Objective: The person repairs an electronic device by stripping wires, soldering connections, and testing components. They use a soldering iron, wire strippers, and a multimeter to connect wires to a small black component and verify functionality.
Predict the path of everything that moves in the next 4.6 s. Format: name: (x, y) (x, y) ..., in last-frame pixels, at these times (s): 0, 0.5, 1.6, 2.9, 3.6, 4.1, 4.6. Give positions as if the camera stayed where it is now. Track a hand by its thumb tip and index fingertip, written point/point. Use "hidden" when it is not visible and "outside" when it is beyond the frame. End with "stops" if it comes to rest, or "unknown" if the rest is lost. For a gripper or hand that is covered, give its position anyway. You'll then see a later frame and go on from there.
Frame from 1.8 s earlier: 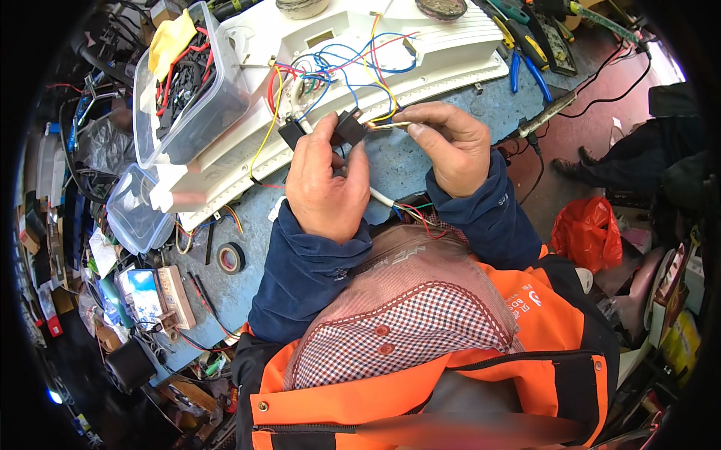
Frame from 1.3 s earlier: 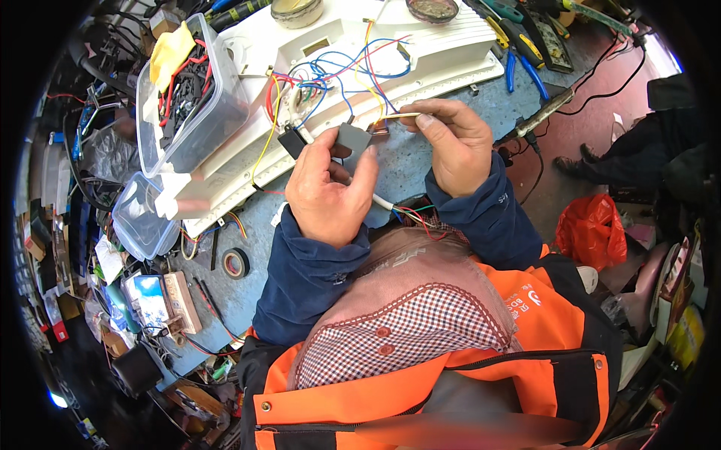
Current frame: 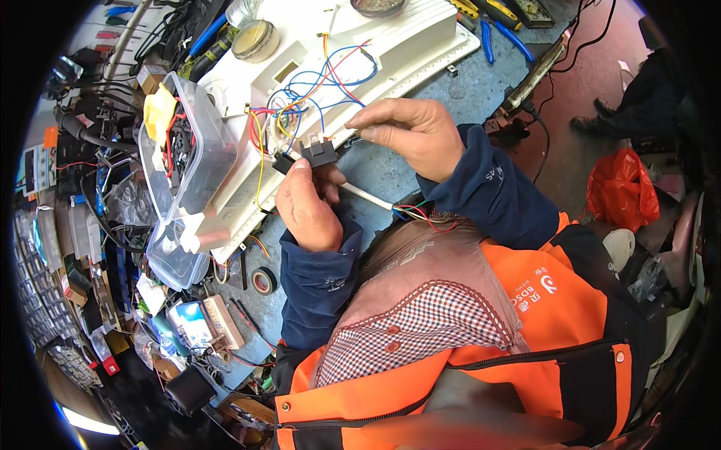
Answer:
small black relay: (319, 153) (320, 153) (324, 156) (322, 159) (378, 102) (362, 72) (311, 77)
wooden matchstick: (347, 136) (374, 111) (454, 322) hidden hidden hidden hidden
bunch of blue and red wires: (287, 103) (287, 103) (287, 103) (287, 103) (287, 103) (283, 87) (280, 71)
left hand: (293, 161)/(327, 155) (302, 159)/(318, 144) (344, 167)/(307, 147) (343, 168)/(308, 142) (359, 141)/(343, 115) (319, 99)/(317, 86) (290, 97)/(291, 85)
right hand: (363, 135)/(351, 125) (384, 116)/(372, 105) (507, 279)/(506, 290) (561, 197)/(566, 197) (387, 107)/(365, 85) (382, 92)/(367, 77) (339, 95)/(322, 82)

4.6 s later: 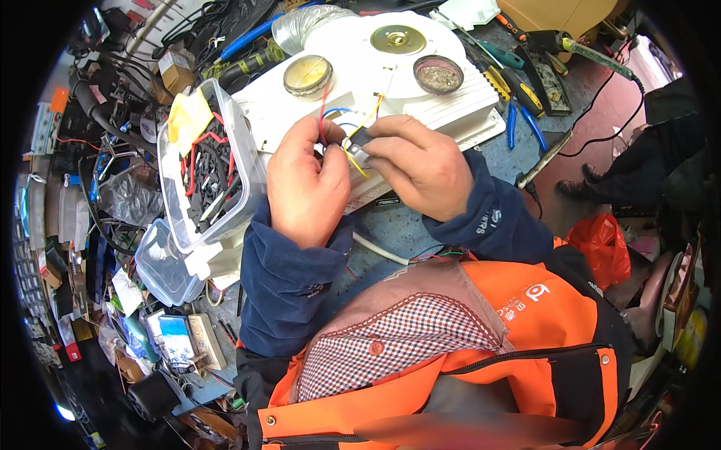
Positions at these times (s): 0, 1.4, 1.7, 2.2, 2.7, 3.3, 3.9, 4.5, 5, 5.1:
small black relay: (360, 136) (352, 137) (354, 118) (363, 134) stops
long thin red wire: (385, 152) (385, 152) (385, 152) (385, 152) (387, 144) (397, 150) (413, 127) (433, 143) (388, 149) (389, 148)
bunch of blue and red wires: (328, 118) (324, 164) (327, 157) (333, 167) (331, 167) (361, 123) (354, 205) (333, 217) (325, 163) (325, 163)
left hand: (333, 148)/(336, 136) (329, 192)/(321, 170) (341, 189)/(324, 159) (329, 183)/(313, 172) (359, 201)/(359, 178) (364, 130)/(359, 124) (352, 194)/(352, 177) (368, 246)/(383, 234) (421, 206)/(439, 181) (419, 204)/(435, 186)
right hand: (382, 160)/(372, 147) (375, 157)/(370, 142) (375, 139)/(365, 133) (410, 141)/(404, 125) (402, 169)/(406, 161) (403, 164)/(396, 164) (442, 150)/(438, 141) (479, 192)/(475, 182) (449, 194)/(446, 187) (448, 191)/(447, 188)

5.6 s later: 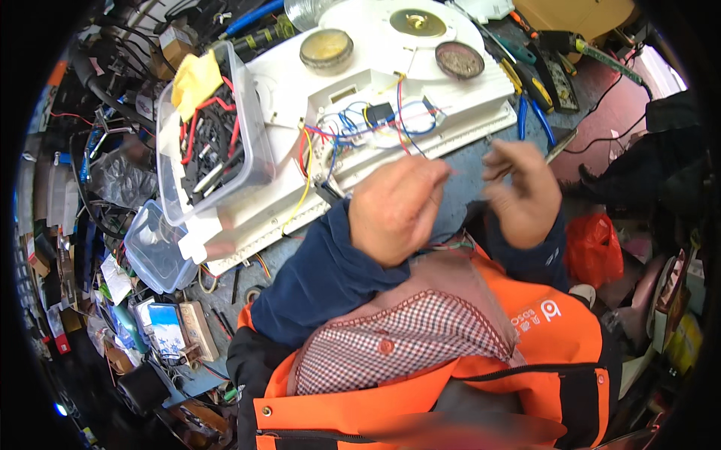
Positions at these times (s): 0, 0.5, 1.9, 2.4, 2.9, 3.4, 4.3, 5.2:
long thin red wire: (401, 129) (395, 137) (428, 136) (423, 142) (421, 136) stops
bunch of blue and red wires: (341, 137) (341, 137) (344, 138) (351, 152) (345, 138) stops
left hand: (435, 182)/(444, 171) (417, 180)/(431, 154) (355, 156)/(350, 136) (346, 187)/(363, 160) (171, 327)/(159, 323) (287, 302)/(286, 297) (270, 289)/(277, 282) (290, 260)/(295, 249)
right hand: (483, 180)/(492, 151) (461, 167)/(462, 171) (487, 168)/(487, 171) (475, 179)/(475, 174) (515, 149)/(502, 147) (512, 134)/(500, 134) (505, 156)/(500, 156) (514, 32)/(508, 30)

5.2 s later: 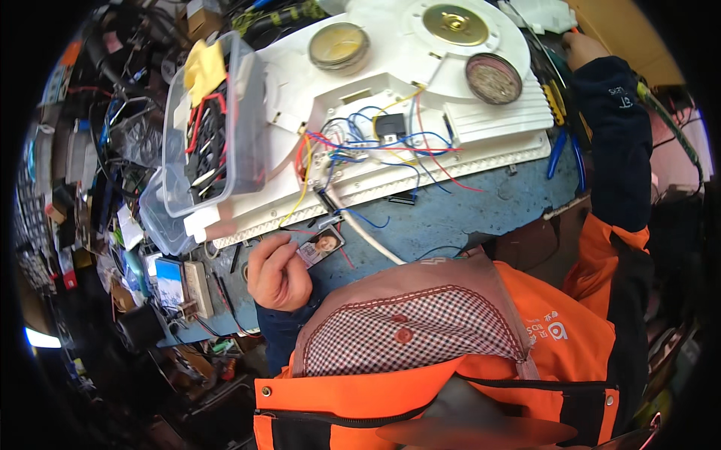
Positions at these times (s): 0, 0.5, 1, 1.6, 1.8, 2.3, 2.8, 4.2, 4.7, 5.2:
small red screwdriver: hidden hidden (604, 1) (330, 112) (335, 111) (315, 137) (321, 128) (331, 115) hidden hidden
left hand: (286, 248)/(290, 241) (291, 250)/(293, 246) (332, 195)/(339, 158) (342, 179)/(331, 138) (342, 179)/(330, 135) (342, 179)/(317, 124) (341, 174)/(293, 114) (343, 177)/(293, 119) (342, 175)/(298, 116) (343, 176)/(307, 116)
right hand: (571, 48)/(565, 43) (570, 49)/(560, 45) (604, 10)/outside (349, 126)/(308, 84) (352, 125)/(315, 83) (331, 150)/(286, 119) (331, 148)/(280, 121) (351, 123)/(296, 78) (358, 144)/(340, 130) (365, 139)/(359, 135)

